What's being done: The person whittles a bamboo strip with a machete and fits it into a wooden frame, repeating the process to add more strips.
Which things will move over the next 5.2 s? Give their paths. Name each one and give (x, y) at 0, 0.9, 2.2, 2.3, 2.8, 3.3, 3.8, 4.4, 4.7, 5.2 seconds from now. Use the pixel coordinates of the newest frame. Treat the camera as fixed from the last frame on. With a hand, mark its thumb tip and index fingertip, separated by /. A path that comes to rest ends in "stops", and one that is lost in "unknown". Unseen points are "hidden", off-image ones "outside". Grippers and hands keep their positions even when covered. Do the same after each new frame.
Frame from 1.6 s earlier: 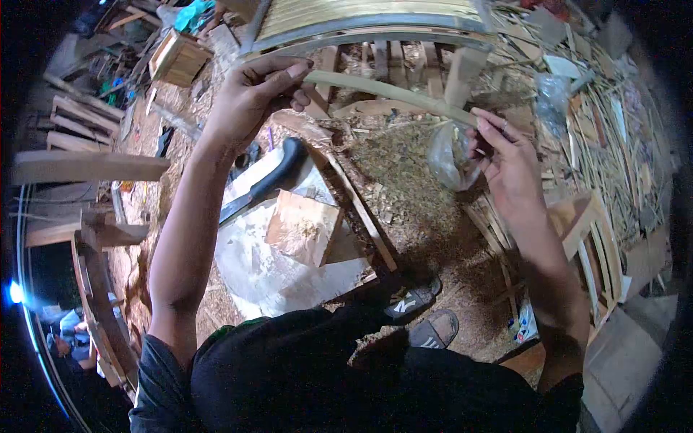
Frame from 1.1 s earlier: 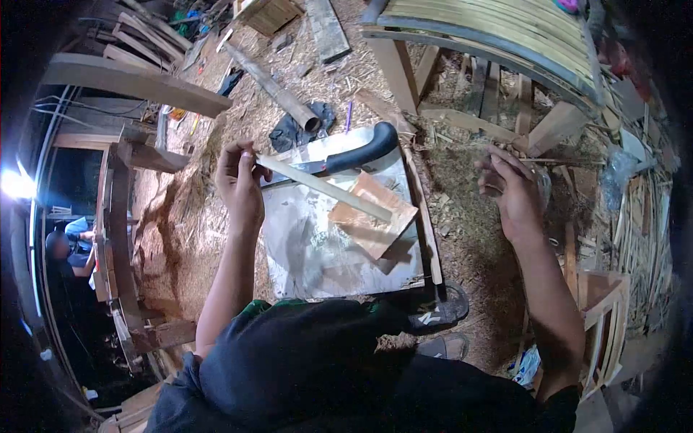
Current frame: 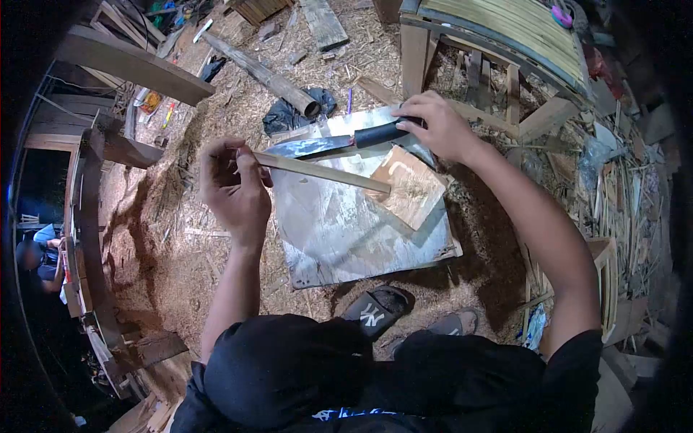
bamboo strip: (316, 171) (312, 154) (358, 169) (356, 170) (367, 185) (378, 181) (377, 181) (381, 183) stops
black-handled machete: (340, 142) (376, 130) (430, 192) (431, 192) (425, 182) (415, 178) (428, 190) (416, 183) (426, 197) (417, 185)
left hand: (247, 147)/(244, 137) (243, 136)/(245, 123) (255, 159)/(309, 200) (259, 165)/(308, 203) (301, 215)/(313, 218) (320, 182)/(327, 218) (314, 171)/(328, 218) (322, 175)/(333, 221) (319, 170)/(332, 218) (319, 168)/(335, 218)
right hand: (403, 123)/(398, 111) (431, 158)/(433, 137) (445, 234)/(442, 260) (446, 233)/(444, 259) (446, 232)/(452, 243) (442, 230)/(446, 233) (448, 229)/(448, 234) (441, 229)/(448, 234) (446, 234)/(450, 237) (439, 233)/(444, 237)

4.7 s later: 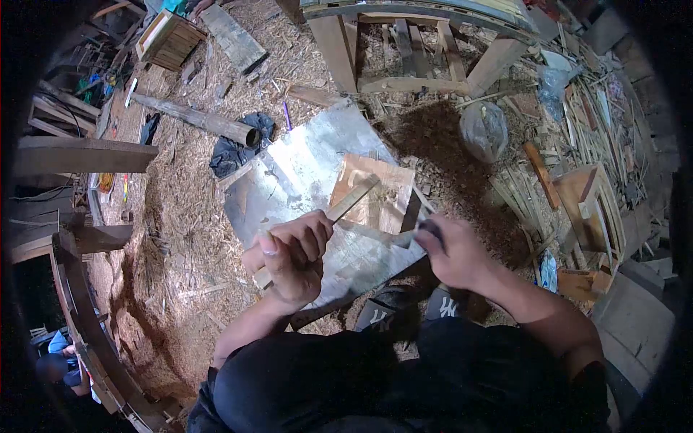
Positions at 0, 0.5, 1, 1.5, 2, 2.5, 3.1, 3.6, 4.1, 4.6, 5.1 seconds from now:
black-handled machete: (392, 197) (379, 185) (390, 143) (405, 171) (419, 191) (379, 191) (384, 188) (405, 158) (410, 142) (382, 192) (382, 193)
right hand: (424, 236)/(430, 232) (417, 234)/(425, 232) (445, 239)/(441, 234) (441, 242)/(438, 241) (444, 238)/(439, 242) (415, 232)/(426, 241) (426, 234)/(433, 244) (444, 227)/(445, 242) (454, 244)/(435, 245) (431, 241)/(430, 238) (432, 240)/(442, 249)

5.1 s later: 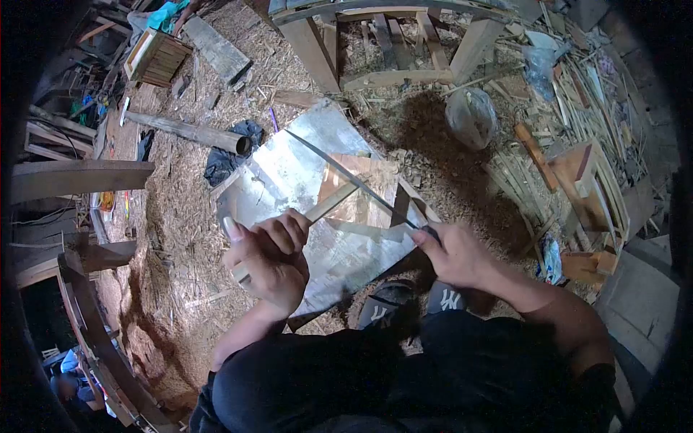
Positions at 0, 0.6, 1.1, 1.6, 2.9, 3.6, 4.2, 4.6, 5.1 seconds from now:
bamboo strip: (311, 216) (309, 215) (306, 218) (305, 220) (297, 219) (293, 222) (286, 223) (293, 220) (296, 218)
black-handled machete: (364, 187) (375, 162) (375, 184) (370, 172) (359, 162) (363, 166) (362, 154) (350, 163) (366, 132)
left hand: (225, 225)/(273, 259) (229, 224)/(273, 258) (223, 229)/(265, 265) (223, 230)/(259, 264) (259, 280)/(290, 275) (291, 290)/(290, 273) (256, 283)/(286, 272) (275, 279)/(287, 272) (268, 275)/(289, 269)
right hand: (417, 231)/(431, 239) (429, 240)/(427, 250) (424, 244)/(429, 242) (432, 249)/(436, 257) (401, 204)/(413, 214) (403, 207)/(413, 222) (407, 213)/(418, 216) (398, 211)/(419, 212) (413, 206)/(427, 204)

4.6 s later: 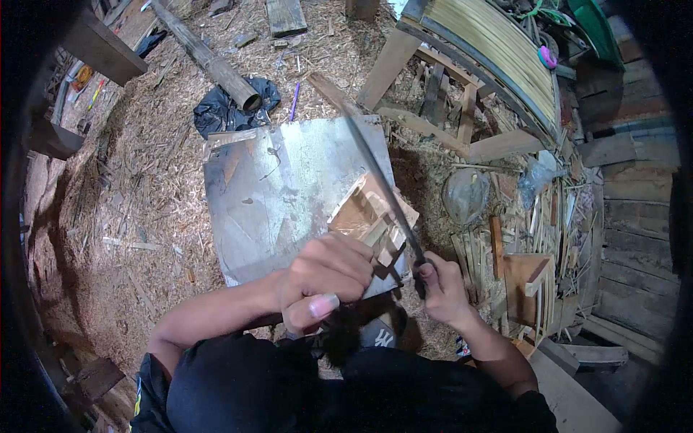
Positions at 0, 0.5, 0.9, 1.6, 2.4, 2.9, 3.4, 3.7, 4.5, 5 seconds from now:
bamboo strip: (367, 241) (371, 241) (374, 241) (382, 241) (377, 252) (380, 250) (379, 248) (382, 249) stops
black-handled machete: (388, 195) (423, 180) (418, 185) (397, 202) (398, 209) (387, 211) (433, 191) (422, 198) (396, 215) (434, 201)
left hand: (333, 302)/(321, 289) (328, 295)/(321, 285) (334, 292)/(323, 283) (344, 290)/(330, 283) (329, 299)/(318, 294) (341, 298)/(325, 293) (334, 290)/(319, 290) (337, 289)/(323, 291) (345, 298)/(327, 294) (341, 288)/(327, 290)
right hand: (422, 262)/(422, 265) (440, 264)/(437, 263) (429, 259)/(432, 263) (419, 253)/(424, 263) (422, 270)/(416, 280) (411, 272)/(416, 276) (427, 279)/(426, 284) (437, 258)/(426, 286) (423, 269)/(419, 288) (441, 279)/(430, 292)

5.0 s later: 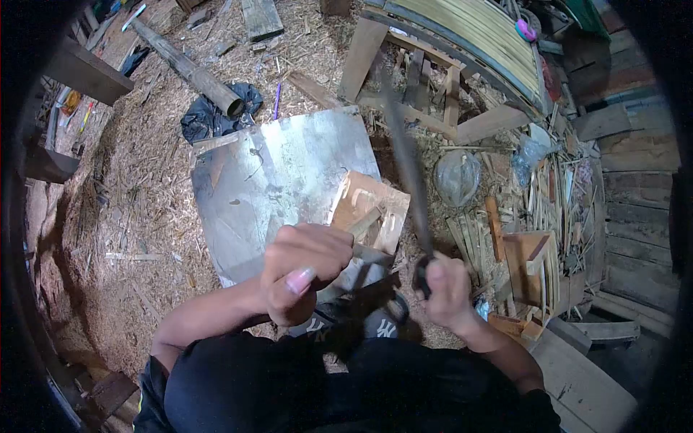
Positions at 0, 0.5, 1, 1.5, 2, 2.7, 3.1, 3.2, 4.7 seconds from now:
black-handled machete: (413, 182) (464, 181) (396, 203) (406, 193) (463, 204) (468, 206) (450, 218) (401, 215) (399, 220)
left hand: (306, 269)/(304, 277) (307, 269)/(306, 278) (301, 269)/(302, 275) (307, 265)/(303, 272) (306, 267)/(302, 273) (312, 269)/(305, 277) (313, 271)/(306, 278) (310, 268)/(304, 276) (292, 269)/(286, 282)
right hand: (425, 260)/(419, 276) (429, 263)/(418, 280) (414, 252)/(417, 275) (423, 259)/(421, 285) (437, 274)/(422, 284) (437, 280)/(424, 287) (426, 281)/(425, 296) (426, 273)/(427, 291) (426, 269)/(428, 287)

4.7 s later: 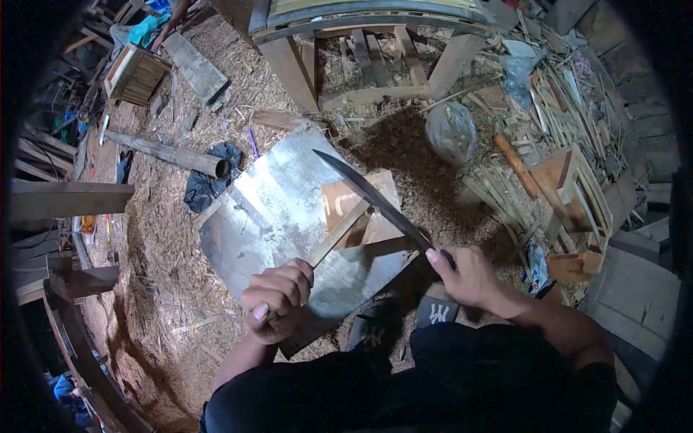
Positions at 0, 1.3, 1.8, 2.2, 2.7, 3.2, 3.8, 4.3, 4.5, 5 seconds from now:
bamboo strip: (319, 253) (283, 245) (318, 268) (327, 273) (333, 270) (335, 270) (333, 268) (328, 268) stops
black-handled machete: (388, 210) (387, 202) (363, 215) (359, 220) (355, 234) (346, 218) (338, 229) (333, 233) (329, 231) (338, 220)
left hand: (263, 306)/(280, 313) (206, 279)/(245, 295) (300, 339)/(298, 325) (323, 345)/(311, 331) (341, 343)/(323, 335) (340, 342)/(327, 333) (339, 341)/(324, 333) (325, 337)/(315, 331) stops
right hand: (433, 249)/(448, 265) (418, 234)/(435, 271) (415, 247)/(425, 256) (412, 245)/(427, 251) (423, 253)/(441, 250) (410, 236)/(431, 234) (403, 232)/(429, 235) (399, 244)/(422, 240) (397, 244)/(420, 240) (400, 237)/(423, 237)

